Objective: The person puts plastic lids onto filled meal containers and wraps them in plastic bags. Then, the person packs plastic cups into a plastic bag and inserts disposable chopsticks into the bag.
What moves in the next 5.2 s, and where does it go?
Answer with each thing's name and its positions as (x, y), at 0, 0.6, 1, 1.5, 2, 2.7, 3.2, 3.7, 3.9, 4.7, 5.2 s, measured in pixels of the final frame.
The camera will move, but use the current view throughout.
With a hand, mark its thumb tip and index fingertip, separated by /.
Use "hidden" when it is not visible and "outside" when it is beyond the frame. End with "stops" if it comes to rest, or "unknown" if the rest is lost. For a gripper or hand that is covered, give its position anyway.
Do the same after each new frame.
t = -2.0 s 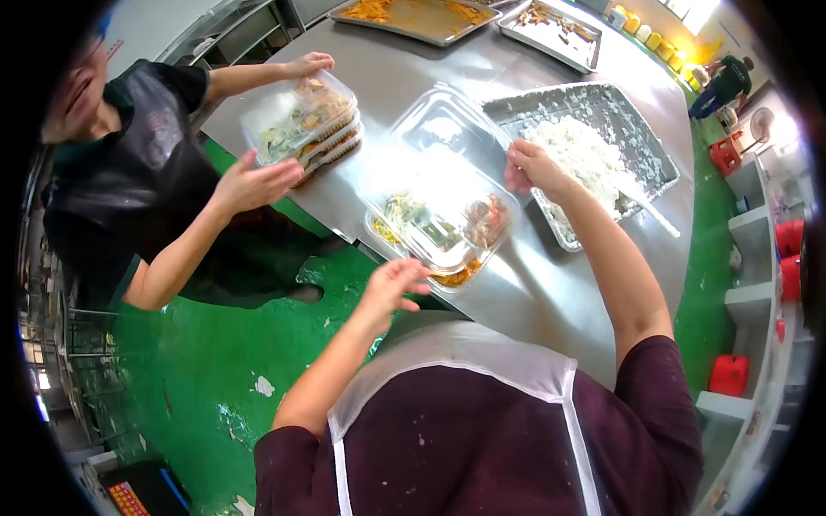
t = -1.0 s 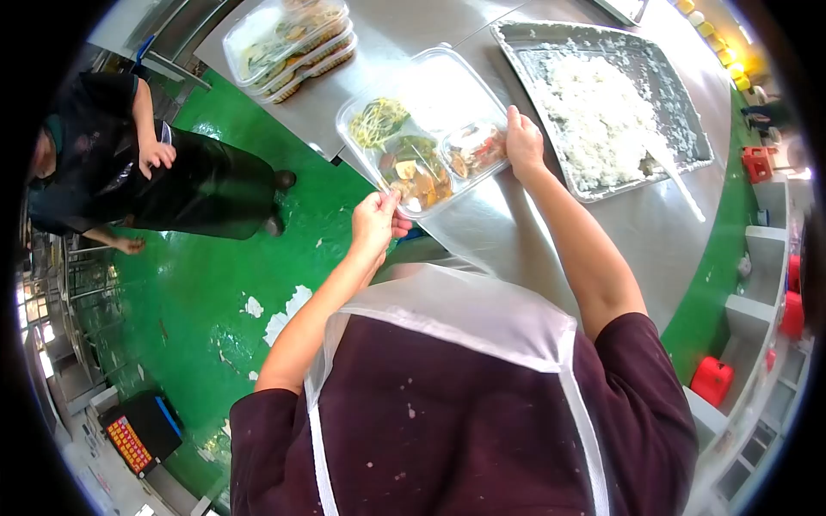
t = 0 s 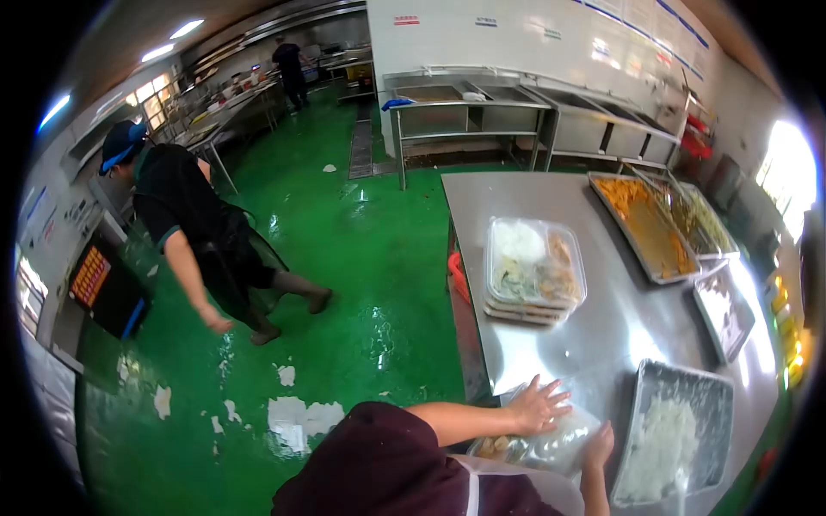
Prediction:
clear plastic lid: (539, 436) (531, 430) (526, 436) (562, 417) (529, 249) (527, 270) (516, 301) (507, 497) outside hidden hidden
filled meal container with rice and red pepper meat: (539, 440) (531, 430) (526, 438) (562, 415) (527, 244) (525, 267) (516, 298) (504, 499) outside hidden hidden
left hand: (556, 426)/(569, 406) (544, 355)/(534, 363) (530, 382)/(517, 379) (579, 345)/(569, 349) (577, 215)/(569, 216) unknown
right hand: (607, 423)/(600, 427) (600, 394)/(596, 406) (603, 420)/(596, 426) (579, 470)/(563, 469) (498, 272)/(486, 280) (552, 302)/(537, 299) (555, 334)/(542, 321) outside outside unknown

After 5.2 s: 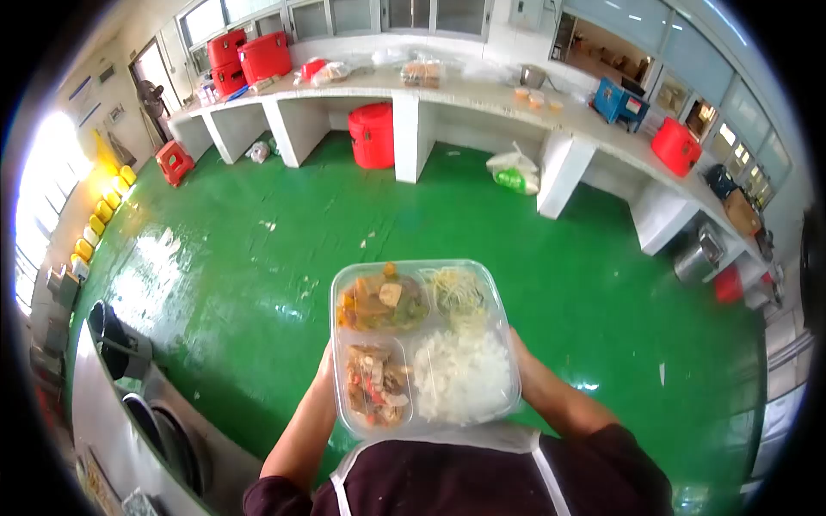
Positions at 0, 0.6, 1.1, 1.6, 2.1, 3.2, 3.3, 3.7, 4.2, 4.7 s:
clear plastic lid: (423, 346) (464, 120) (467, 66) (480, 70) (486, 80) stops
filled meal container with rice and red pepper meat: (423, 348) (464, 120) (467, 64) (480, 70) (486, 80) stops
stack of lidded meal containers: hidden hidden hidden hidden (476, 90) (464, 75) stops
tied plastic bag of meals and soup cups: (421, 74) (421, 74) (421, 74) (421, 74) (421, 74) (402, 69) (392, 71) (366, 70) stops
right hand: (475, 318)/(452, 329) (491, 116)/(480, 121) (487, 62)/(478, 66) (498, 71)/(492, 75) (510, 89)/(511, 95) (420, 58)/(415, 63) (408, 58)/(402, 62) (381, 58)/(375, 62) (391, 49)/(393, 52) (363, 41)/(363, 40)

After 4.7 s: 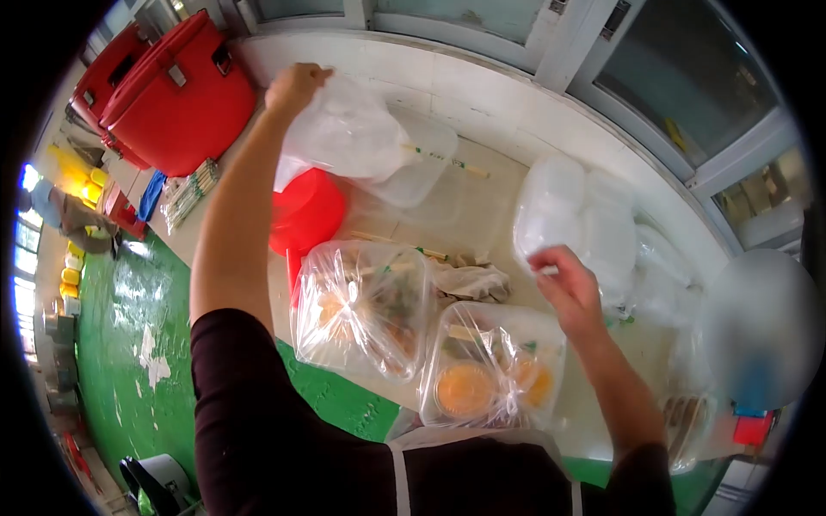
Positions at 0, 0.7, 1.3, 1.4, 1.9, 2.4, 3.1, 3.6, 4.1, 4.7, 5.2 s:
clear plastic bag: (346, 129) (346, 51) (331, 145) (444, 150) (706, 379) (679, 437) (678, 430) (663, 417) (663, 406) (635, 392) (634, 378)
left hand: (329, 74)/(319, 85) outside outside (695, 47)/outside (761, 434)/(744, 438) (727, 460)/(722, 466) (705, 439)/(705, 436) (628, 464)/(622, 469) (663, 418)/(660, 400) (594, 405)/(587, 404) (606, 398)/(633, 387)
right hand: (538, 279)/(535, 264) (294, 112)/(324, 87) (451, 20)/outside (648, 63)/(602, 23) unknown

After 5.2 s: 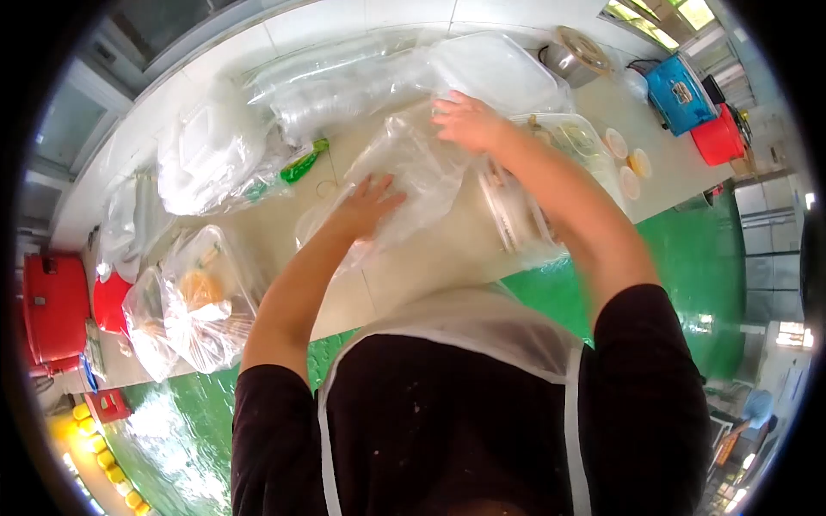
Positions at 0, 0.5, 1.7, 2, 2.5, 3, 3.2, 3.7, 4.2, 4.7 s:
clear plastic lid: (568, 174) (568, 174) (475, 204) (358, 185) (355, 194) (366, 207) stops
filled meal container with rice and red pepper meat: (563, 178) (563, 178) (476, 207) (360, 188) (356, 197) (367, 210) stops
clear plastic bag: (387, 187) (433, 174) (345, 265) (366, 259) (384, 254) (389, 259) (398, 273) (400, 282) (370, 218) (349, 181)
left hand: (374, 232)/(400, 195) (469, 170)/(460, 170) (410, 223)/(413, 211) (307, 212)/(321, 204) (342, 282)/(328, 270) (339, 286)/(334, 284) (353, 310)/(350, 307) (346, 319)/(340, 312) (275, 236)/(276, 238) (234, 199)/(248, 188)
right hand: (454, 138)/(436, 139) (616, 109)/(611, 105) (544, 164)/(534, 157) (406, 152)/(403, 154) (437, 207)/(434, 194) (444, 220)/(441, 215) (459, 240)/(456, 237) (478, 233)/(470, 231) (421, 138)/(417, 142) (433, 105)/(419, 102)

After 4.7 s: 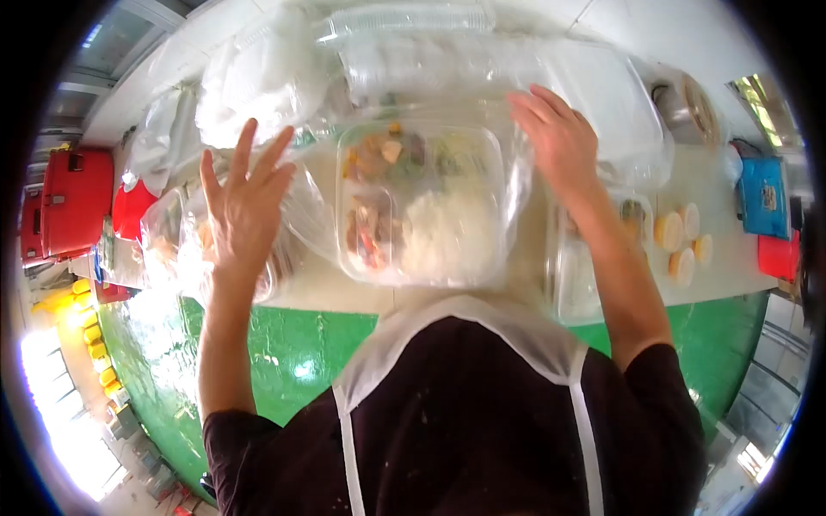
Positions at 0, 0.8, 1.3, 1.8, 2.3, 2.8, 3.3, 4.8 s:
stack of lidded meal containers: (596, 255) (596, 255) (596, 255) (596, 255) (596, 255) (596, 255) (596, 255) (410, 194)
clear plastic bag: (407, 200) (436, 226) (448, 225) (455, 241) (452, 247) (433, 225) (480, 229) (480, 229)
left hand: (266, 178)/(286, 165) (470, 270)/(488, 234) (453, 241)/(468, 212) (454, 246)/(460, 208) (466, 274)/(471, 218) (381, 204)/(358, 171) (472, 290)/(471, 275) (339, 182)/(355, 189)
right hand: (534, 126)/(519, 115) (527, 245)/(526, 237) (526, 228)/(524, 224) (542, 274)/(534, 275) (537, 284)/(527, 292) (530, 215)/(532, 177) (639, 223)/(642, 208) (492, 193)/(480, 185)

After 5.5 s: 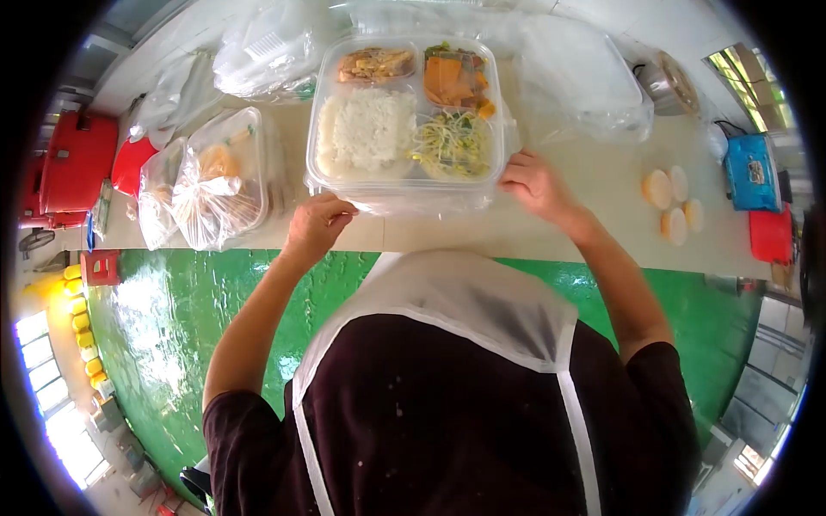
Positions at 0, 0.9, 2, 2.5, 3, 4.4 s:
clear plastic bag: (413, 200) (392, 95) (413, 100) (387, 91) (382, 124) (397, 124)
left hand: (348, 220)/(351, 212) (410, 10)/(405, 12) (436, 50)/(445, 54) (338, 20)/(337, 17) (305, 63)/(311, 72) (344, 62)/(340, 69)
right hand: (508, 187)/(509, 185) (506, 106)/(504, 93) (481, 17)/(483, 26) outside (336, 99)/(321, 67) (344, 74)/(371, 78)

